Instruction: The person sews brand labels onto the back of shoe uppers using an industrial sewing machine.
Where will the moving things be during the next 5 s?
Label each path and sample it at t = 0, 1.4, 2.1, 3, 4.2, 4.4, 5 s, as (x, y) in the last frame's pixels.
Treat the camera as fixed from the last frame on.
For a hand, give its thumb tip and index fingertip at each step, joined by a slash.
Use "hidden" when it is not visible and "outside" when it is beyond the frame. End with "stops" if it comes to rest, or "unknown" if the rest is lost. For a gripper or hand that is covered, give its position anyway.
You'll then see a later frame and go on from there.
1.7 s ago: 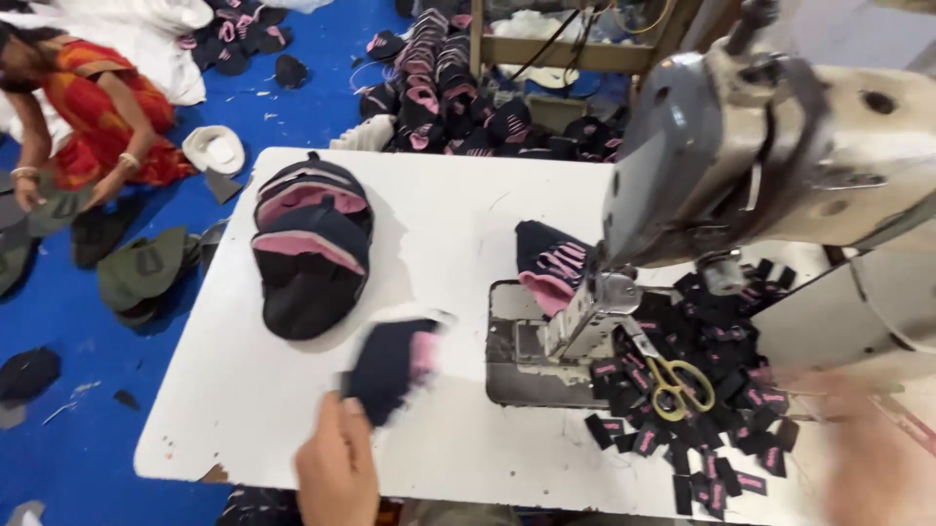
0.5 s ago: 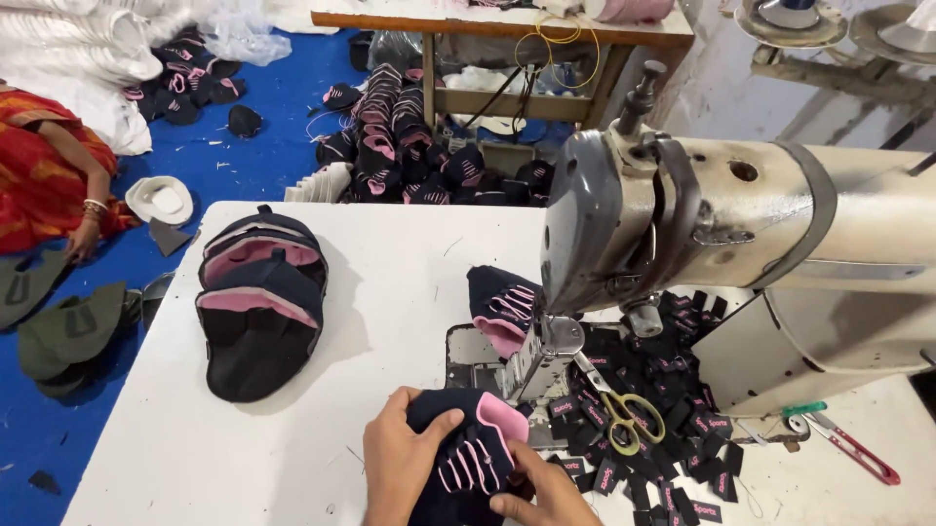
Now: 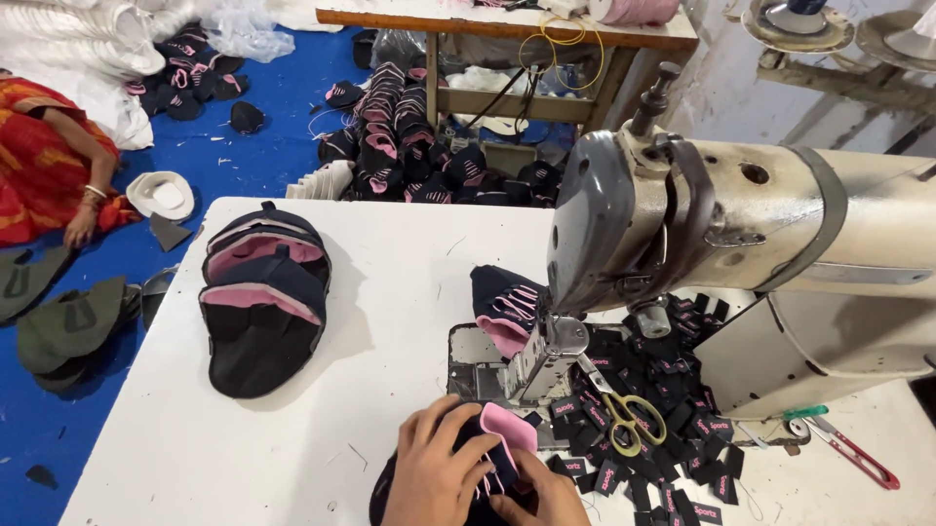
navy shoe upper with pink laces: (475, 465) (476, 459) (467, 454) (513, 384) (488, 367) stops
small black and pink brand label: hidden hidden hidden hidden (577, 479) (552, 479) (551, 515)
left hand: (489, 468)/(488, 432) (475, 460)/(439, 395) (457, 419)/(445, 431) (534, 304)/(512, 312) (585, 500)/(578, 456) (557, 479)/(575, 463) (540, 515)/(538, 507)
right hand: (497, 502)/(502, 449) (493, 498)/(502, 472) (497, 481)/(508, 459) (560, 389)/(542, 396) (598, 471)/(602, 455) (584, 505)/(586, 483) (562, 518)/(565, 514)

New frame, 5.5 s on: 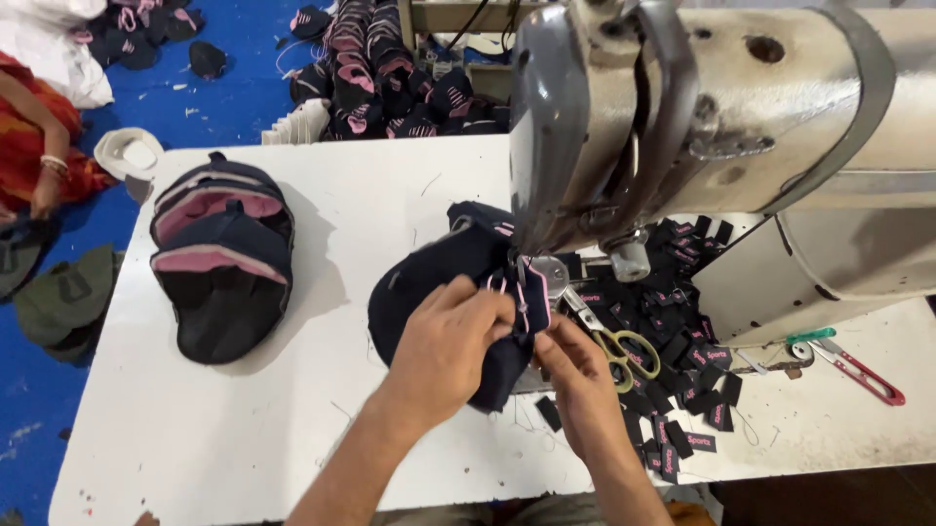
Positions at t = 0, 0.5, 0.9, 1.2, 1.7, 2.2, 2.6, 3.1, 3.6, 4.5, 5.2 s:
navy shoe upper with pink laces: (456, 307) (458, 301) (456, 301) (454, 302) (453, 303) (485, 307) (483, 312) (483, 305) (483, 298) (488, 276) (482, 267)
small black and pink brand label: (513, 382) (498, 301) (515, 305) (515, 302) (513, 306) (518, 306) (517, 299) (518, 297) (519, 293) (516, 269) (509, 266)
left hand: (507, 319)/(507, 315) (498, 304)/(496, 287) (513, 299)/(499, 298) (512, 301)/(498, 300) (510, 297)/(499, 290) (513, 288)/(460, 235) (508, 284)/(457, 234) (509, 283)/(457, 231) (507, 278)/(458, 225) (503, 252)/(458, 205) (498, 244)/(455, 202)
right hand: (540, 337)/(528, 320) (517, 331)/(516, 313) (516, 335)/(513, 314) (526, 325)/(512, 317) (525, 320)/(511, 316) (531, 322)/(515, 316) (527, 314)/(510, 316) (528, 310)/(509, 320) (532, 306)/(537, 347) (570, 328)/(569, 295) (579, 328)/(547, 283)

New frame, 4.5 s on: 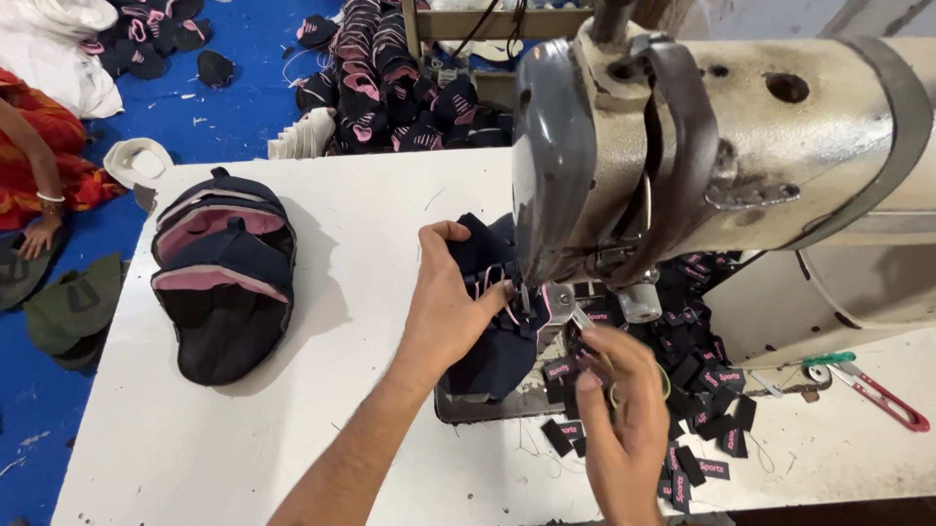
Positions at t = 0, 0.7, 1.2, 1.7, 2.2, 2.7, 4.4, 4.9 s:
navy shoe upper with pink laces: (490, 314) (484, 305) (490, 298) (469, 311) (469, 311) (469, 311) (526, 388) (556, 355)
scissors with yellow handles: (608, 354) (608, 354) (608, 354) (613, 367) (639, 359) (616, 354) (622, 389) (622, 389)
left hand: (506, 285)/(459, 237) (501, 276)/(456, 232) (505, 268)/(460, 226) (521, 200)/(515, 155) (547, 187)/(541, 161) (529, 142)/(523, 119) (504, 304)/(492, 289) (517, 312)/(502, 327)
right hand: (577, 370)/(576, 334) (587, 367)/(552, 321) (867, 356)/(927, 327) (636, 394)/(640, 353) (650, 389)/(642, 364) (606, 359)/(596, 349) unknown

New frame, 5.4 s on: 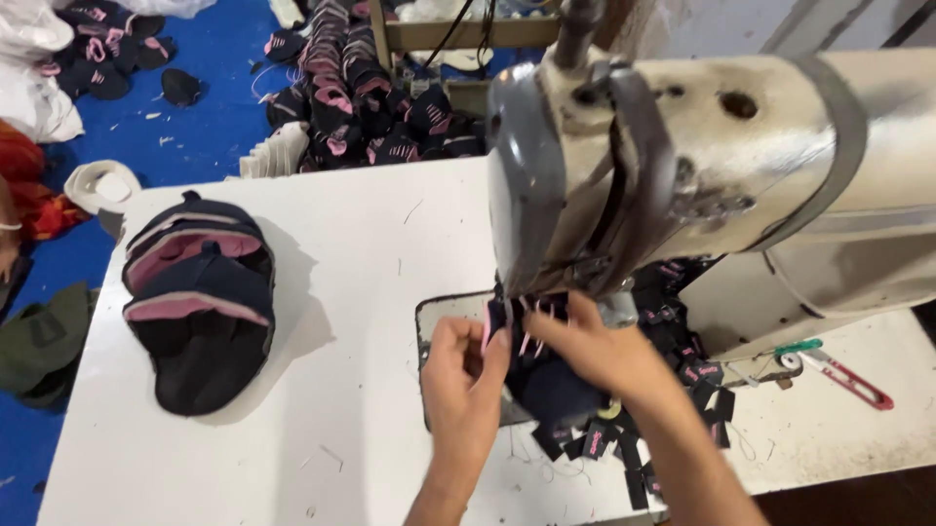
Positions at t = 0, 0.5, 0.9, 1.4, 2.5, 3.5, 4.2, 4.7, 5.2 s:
navy shoe upper with pink laces: (553, 358) (552, 358) (553, 356) (549, 362) (549, 343) (549, 344) (546, 337) (543, 339) (551, 331)
left hand: (504, 333)/(492, 341) (507, 341)/(501, 345) (511, 344)/(504, 346) (510, 340)/(502, 344) (520, 357)/(501, 328) (515, 359)/(500, 326) (477, 302)/(489, 312) (480, 301)/(487, 330) (484, 297)/(495, 318)
right hand: (534, 317)/(537, 308) (530, 321)/(529, 294) (535, 321)/(534, 301) (527, 319)/(522, 294) (534, 319)/(525, 294) (560, 419)/(533, 341) (553, 388)/(529, 338) (553, 395)/(520, 336) (566, 392)/(525, 331)

